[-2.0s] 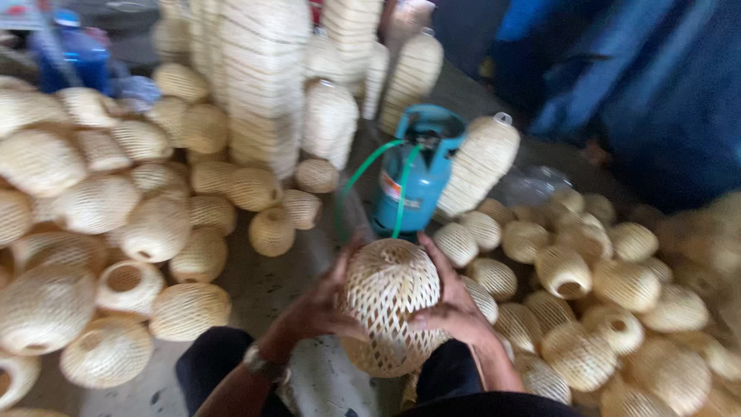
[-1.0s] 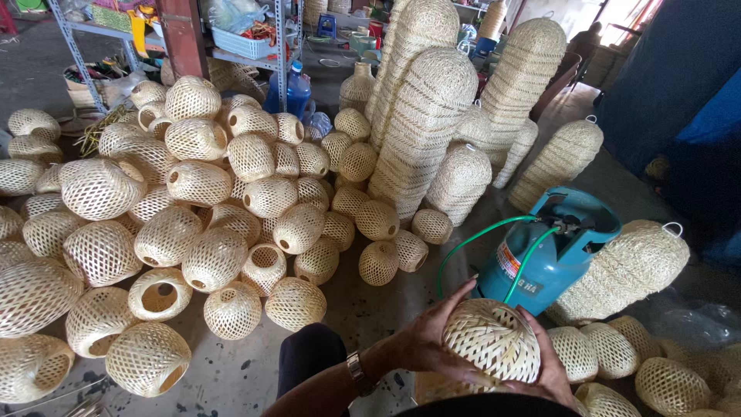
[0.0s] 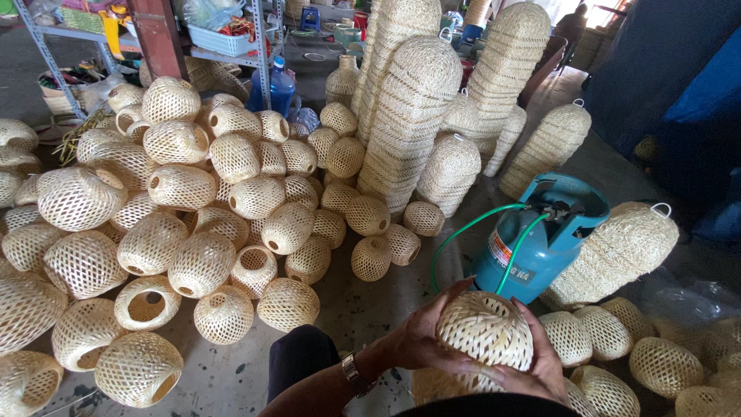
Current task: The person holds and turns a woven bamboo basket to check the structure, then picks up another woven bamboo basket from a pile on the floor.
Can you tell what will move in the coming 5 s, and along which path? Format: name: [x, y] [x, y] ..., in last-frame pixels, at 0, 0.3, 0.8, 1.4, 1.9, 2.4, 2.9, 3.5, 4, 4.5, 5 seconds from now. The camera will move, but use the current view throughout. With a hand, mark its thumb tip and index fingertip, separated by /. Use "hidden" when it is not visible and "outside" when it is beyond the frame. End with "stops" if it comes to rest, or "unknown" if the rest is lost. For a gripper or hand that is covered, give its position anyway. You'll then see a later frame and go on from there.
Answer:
woven bamboo basket: [479, 344] [477, 346] [472, 347] [454, 305] [471, 317] [474, 330] [481, 317] [481, 306] [477, 328] [484, 333] [510, 339]
left hand: [468, 370]/[471, 279] [470, 370]/[472, 281] [465, 355]/[460, 277] [425, 290]/[425, 268] [418, 285]/[412, 256] [443, 392]/[440, 286] [473, 355]/[434, 277] [453, 350]/[418, 277] [431, 325]/[442, 291] [441, 329]/[455, 314] [435, 327]/[431, 298]
right hand: [494, 371]/[514, 304] [498, 376]/[520, 299] [503, 360]/[526, 294] [484, 389]/[514, 309] [508, 365]/[545, 304] [513, 364]/[536, 316] [503, 349]/[537, 323] [474, 358]/[552, 343] [537, 376]/[572, 327] [558, 367]/[542, 326] [569, 397]/[591, 339]

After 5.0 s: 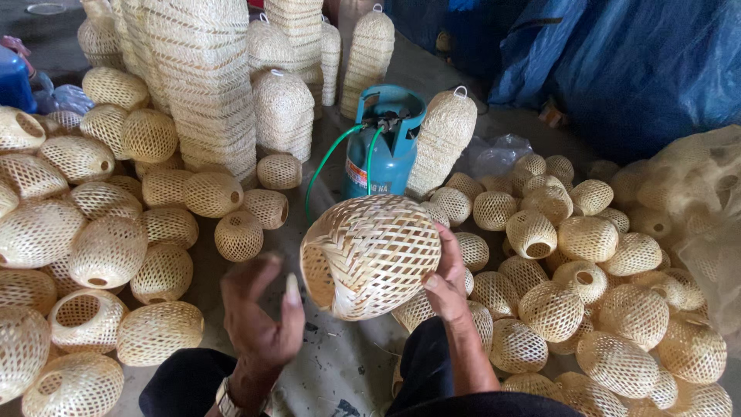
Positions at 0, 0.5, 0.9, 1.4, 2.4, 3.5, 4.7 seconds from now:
woven bamboo basket: [370, 256] [388, 248] [399, 245] [393, 240] [322, 197] [307, 196] [336, 221]
left hand: [291, 286]/[270, 263] [330, 267]/[343, 253] [340, 280]/[349, 251] [361, 293]/[362, 258] [338, 290]/[340, 265] [333, 286]/[332, 266] [324, 267]/[330, 251]
right hand: [424, 279]/[429, 223] [436, 284]/[455, 218] [439, 292]/[471, 220] [437, 282]/[459, 209] [368, 290]/[371, 277] [371, 283]/[365, 274] [369, 273]/[375, 250]

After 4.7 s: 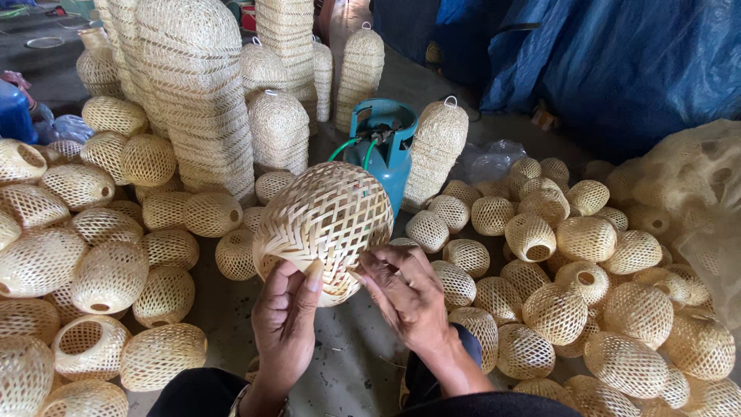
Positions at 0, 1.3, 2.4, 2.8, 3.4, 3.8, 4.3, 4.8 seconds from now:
woven bamboo basket: [324, 232] [315, 219] [276, 214] [274, 214] [272, 212] [274, 212] [270, 213] [270, 216]
left hand: [315, 277]/[320, 262] [332, 283]/[320, 260] [329, 282]/[318, 271] [320, 284]/[307, 269] [318, 282]/[306, 264] [318, 282]/[304, 259] [310, 278]/[298, 256] [316, 287]/[305, 267]
right hand: [359, 281]/[361, 258] [364, 273]/[370, 258] [349, 270]/[356, 261] [337, 278]/[340, 262] [338, 279]/[337, 261] [338, 281]/[338, 265] [331, 292]/[328, 271] [336, 288]/[337, 277]

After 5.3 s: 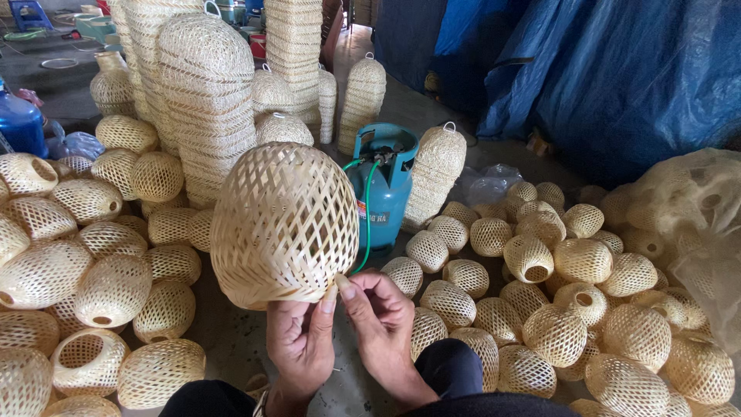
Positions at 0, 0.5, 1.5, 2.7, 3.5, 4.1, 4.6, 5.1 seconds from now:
woven bamboo basket: [284, 225] [296, 230] [287, 233] [306, 241] [317, 243] [321, 239] [327, 241] [330, 243]
left hand: [328, 303]/[316, 283] [318, 293]/[311, 276] [314, 303]/[298, 274] [307, 291]/[299, 267] [316, 293]/[305, 261] [325, 307]/[305, 261] [327, 304]/[310, 262] [330, 302]/[313, 262]
right hand: [348, 288]/[343, 288] [332, 312]/[337, 286] [328, 322]/[326, 286] [362, 278]/[347, 258] [355, 281]/[353, 265] [353, 295]/[348, 276] [362, 286]/[353, 266] [358, 291]/[357, 267]

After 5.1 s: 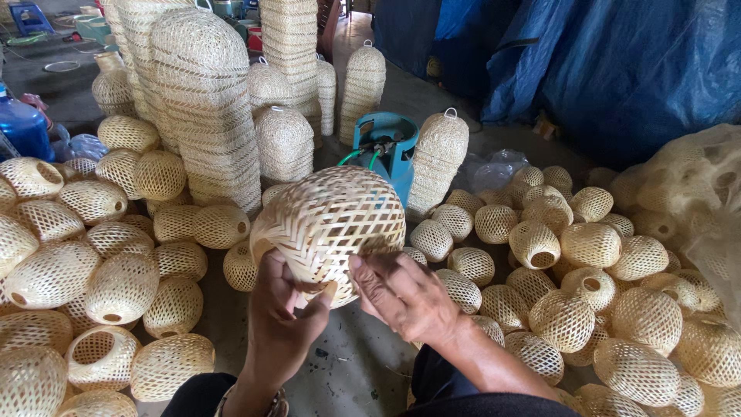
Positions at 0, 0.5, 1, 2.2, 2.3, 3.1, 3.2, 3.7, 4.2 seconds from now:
left hand: [330, 294]/[312, 255] [331, 292]/[311, 255] [333, 289]/[314, 249] [331, 297]/[320, 249] [332, 295]/[318, 249] [339, 290]/[314, 254] [337, 288]/[315, 249] [337, 283]/[324, 243] [336, 280]/[324, 243]
right hand: [358, 282]/[355, 258] [366, 288]/[359, 253] [360, 283]/[354, 255] [353, 318]/[357, 293] [351, 315]/[357, 290] [352, 292]/[356, 272] [348, 291]/[355, 272] [353, 280]/[354, 257] [356, 270]/[354, 251]

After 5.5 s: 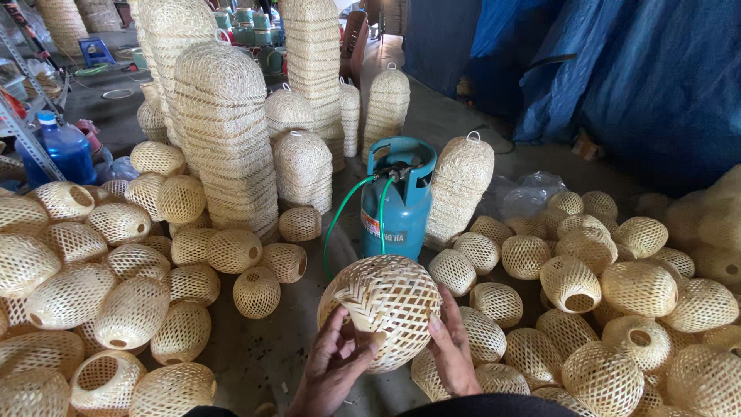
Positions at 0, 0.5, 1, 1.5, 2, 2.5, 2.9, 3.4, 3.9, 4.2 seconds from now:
woven bamboo basket: [381, 312] [382, 310] [378, 309] [371, 301] [360, 291] [349, 293] [344, 293] [343, 295] [333, 295] [319, 291]
left hand: [374, 347]/[363, 306] [375, 340]/[365, 301] [368, 341]/[360, 299] [357, 336]/[350, 291] [335, 364]/[324, 296] [305, 364]/[318, 346] [306, 366]/[297, 376] [314, 369]/[307, 306] [312, 365]/[302, 307] [318, 368]/[302, 311]
right hand: [433, 318]/[441, 289] [434, 313]/[443, 288] [431, 311]/[438, 285] [427, 319]/[437, 267] [414, 327]/[445, 251] [398, 329]/[448, 248] [396, 325]/[438, 243] [394, 330]/[436, 246] [391, 325]/[427, 255] [362, 356]/[358, 321]

